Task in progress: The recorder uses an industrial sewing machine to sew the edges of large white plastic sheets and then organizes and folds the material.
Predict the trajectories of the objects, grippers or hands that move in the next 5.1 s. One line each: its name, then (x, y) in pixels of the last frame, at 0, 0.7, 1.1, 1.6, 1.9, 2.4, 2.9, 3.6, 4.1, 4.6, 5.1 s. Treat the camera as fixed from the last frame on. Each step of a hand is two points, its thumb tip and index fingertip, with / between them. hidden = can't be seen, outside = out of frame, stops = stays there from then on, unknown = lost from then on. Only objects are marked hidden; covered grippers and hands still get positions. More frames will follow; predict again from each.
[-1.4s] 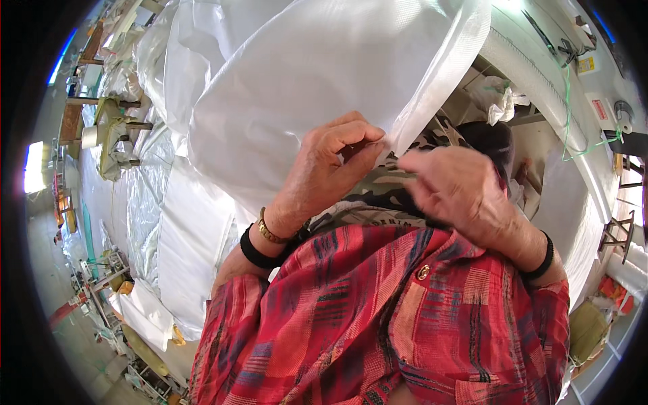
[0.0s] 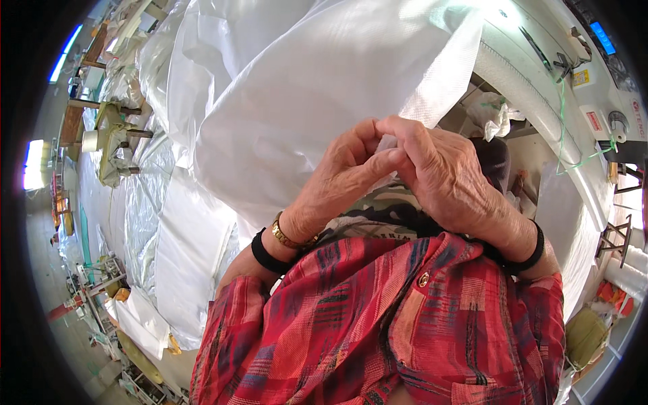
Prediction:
large white woven plastic sheet: (314, 96) outside (308, 57) (305, 97) (301, 102) (302, 107) (301, 109) (298, 108) (295, 109) stops
left hand: (400, 156)/(408, 143) (379, 71)/(401, 54) (351, 158)/(362, 141) (391, 238)/(393, 207) (344, 154)/(381, 145) (355, 147)/(364, 139) (366, 157)/(369, 159) (362, 160)/(370, 144) (361, 163)/(359, 178) (356, 149)/(363, 152) (366, 152)/(368, 146)
right hand: (399, 160)/(389, 134) (278, 66)/(270, 55) (414, 159)/(409, 148) (399, 159)/(389, 146) (395, 158)/(387, 142) (404, 158)/(391, 147) (408, 153)/(391, 142) (392, 161)/(378, 148) (388, 162)/(373, 147) (388, 165)/(382, 156) (389, 168)/(383, 162)

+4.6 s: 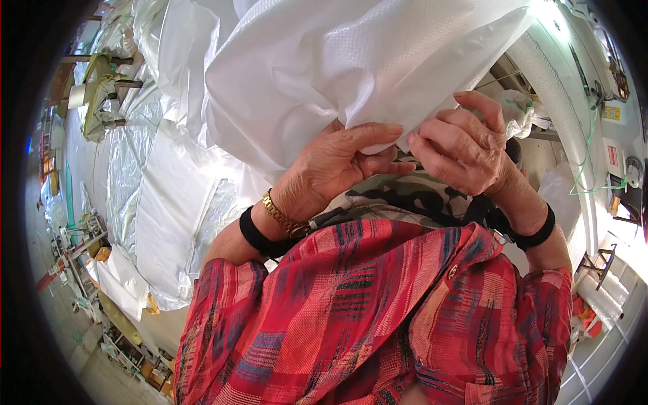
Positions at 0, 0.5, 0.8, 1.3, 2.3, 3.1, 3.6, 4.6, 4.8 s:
large white woven plastic sheet: (319, 66) (316, 65) (314, 66) (329, 47) outside outside outside outside outside
left hand: (388, 126)/(395, 130) (400, 133)/(402, 125) (400, 130)/(398, 140) (390, 143)/(392, 142) (384, 165)/(396, 150) (410, 147)/(415, 146) (405, 100)/(392, 100) (384, 120)/(372, 118) (389, 133)/(390, 137)
right hand: (421, 151)/(420, 142) (420, 155)/(419, 149) (420, 154)/(419, 146) (413, 146)/(415, 135) (447, 131)/(448, 112) (440, 119)/(453, 110) (473, 73)/(485, 69) (504, 31)/(519, 30) (507, 29)/(521, 22)

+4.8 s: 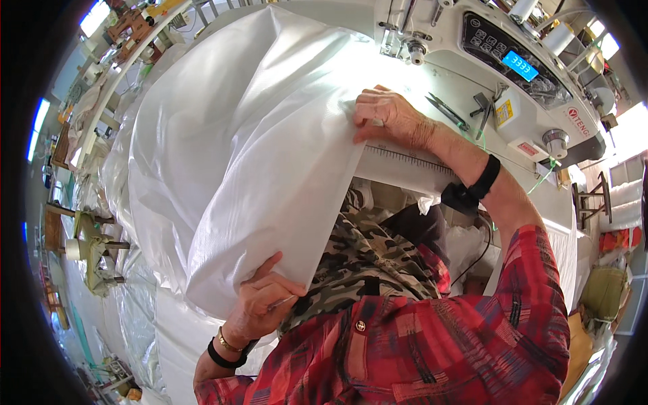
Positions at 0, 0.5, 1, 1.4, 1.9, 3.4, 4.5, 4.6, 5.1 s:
large white woven plastic sheet: (253, 162) (259, 160) (260, 145) (255, 142) (247, 139) (237, 141) (243, 123) (241, 120) (235, 124)
left hand: (296, 296)/(294, 301) (320, 299)/(322, 301) (318, 271)/(321, 277) (323, 246)/(326, 255) (338, 206)/(346, 205) (363, 128)/(357, 120) (355, 130)/(361, 122) (355, 129)/(362, 120) (359, 107)/(359, 104)
right hand: (359, 142)/(366, 126) (361, 129)/(375, 107) (365, 121)/(376, 99) (365, 118)/(375, 98) (366, 117)/(374, 97) (384, 105)/(377, 99) (384, 109)/(374, 102) stops

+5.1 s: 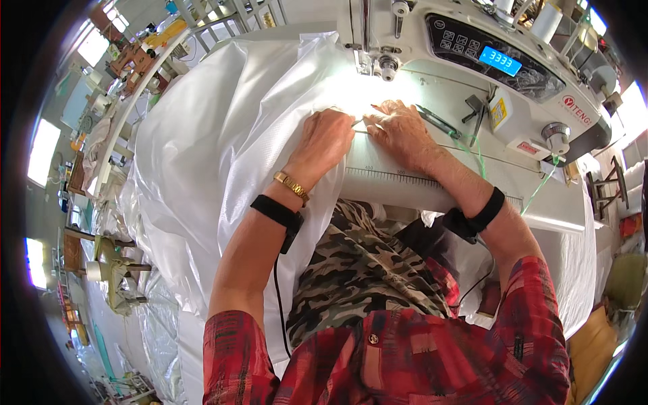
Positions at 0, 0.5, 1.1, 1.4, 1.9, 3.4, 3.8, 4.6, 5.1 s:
large white woven plastic sheet: (233, 157) (231, 158) (229, 163) (222, 163) (211, 186) (225, 210) (200, 257) (199, 368) outside
black thread snips: (437, 122) (437, 122) (437, 122) (437, 122) (427, 124) hidden hidden (413, 137) (413, 137)
left hand: (348, 128)/(348, 125) (350, 119)/(343, 122) (349, 133)/(346, 135) (347, 113)/(340, 117) (318, 103)/(313, 95) (232, 233)/(204, 214) (231, 269)/(239, 265) (216, 366)/(215, 363) outside
right hand: (372, 129)/(369, 119) (383, 91)/(392, 82) (382, 83)/(389, 81) (383, 98)/(393, 89) (424, 131)/(438, 114) (270, 119)/(277, 86) (271, 119)/(271, 88) (229, 185)/(230, 174) (271, 147)/(271, 136)

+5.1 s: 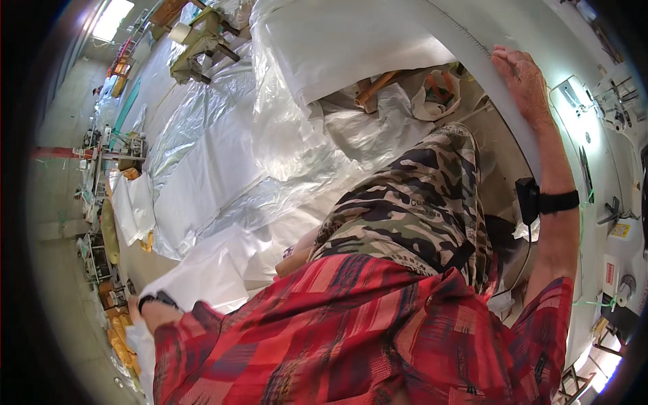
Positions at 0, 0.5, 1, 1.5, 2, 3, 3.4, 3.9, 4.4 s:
large white woven plastic sheet: (202, 283) (211, 246) stops
large white woven plastic sheet: (349, 46) (349, 46) (337, 33) (340, 35) (339, 33) (339, 43) (299, 56) stops
left hand: (156, 261)/(157, 261) (319, 90)/(312, 85) (334, 82)/(330, 81) (333, 77)/(331, 75) (333, 76)/(334, 75) (321, 72)/(314, 60) (316, 22)/(313, 20) outside outside
right hand: (495, 58)/(496, 51) (502, 69)/(505, 59) (510, 75)/(509, 62) (511, 72)/(508, 60) (509, 72)/(507, 60) (510, 71)/(507, 55) (511, 75)/(512, 65) (370, 100)/(388, 61) (384, 118)/(409, 84)

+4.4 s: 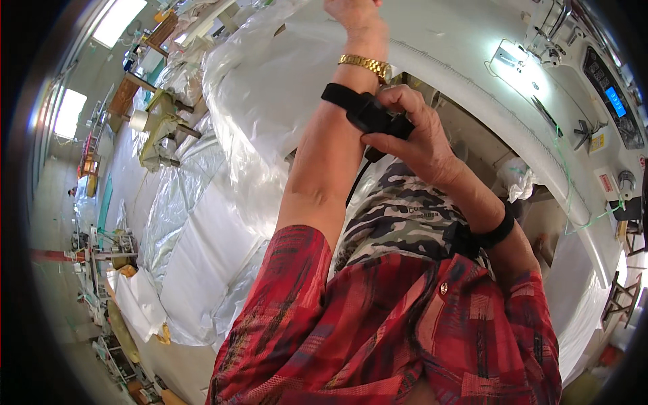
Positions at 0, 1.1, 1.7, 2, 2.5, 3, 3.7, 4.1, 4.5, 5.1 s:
left hand: outside (380, 37)/(378, 37) outside outside (401, 76)/(400, 69) (390, 109)/(395, 101) (382, 118)/(387, 105) (387, 103)/(390, 98) (333, 42)/(335, 37) (268, 1)/(260, 6)
right hand: (366, 143)/(376, 107) (354, 193)/(362, 166) (375, 192)/(374, 157) (363, 164)/(373, 137) (334, 176)/(340, 155) (345, 174)/(354, 167) (336, 186)/(341, 195) (328, 201)/(335, 201) (356, 163)/(357, 171) (343, 209)/(335, 186)

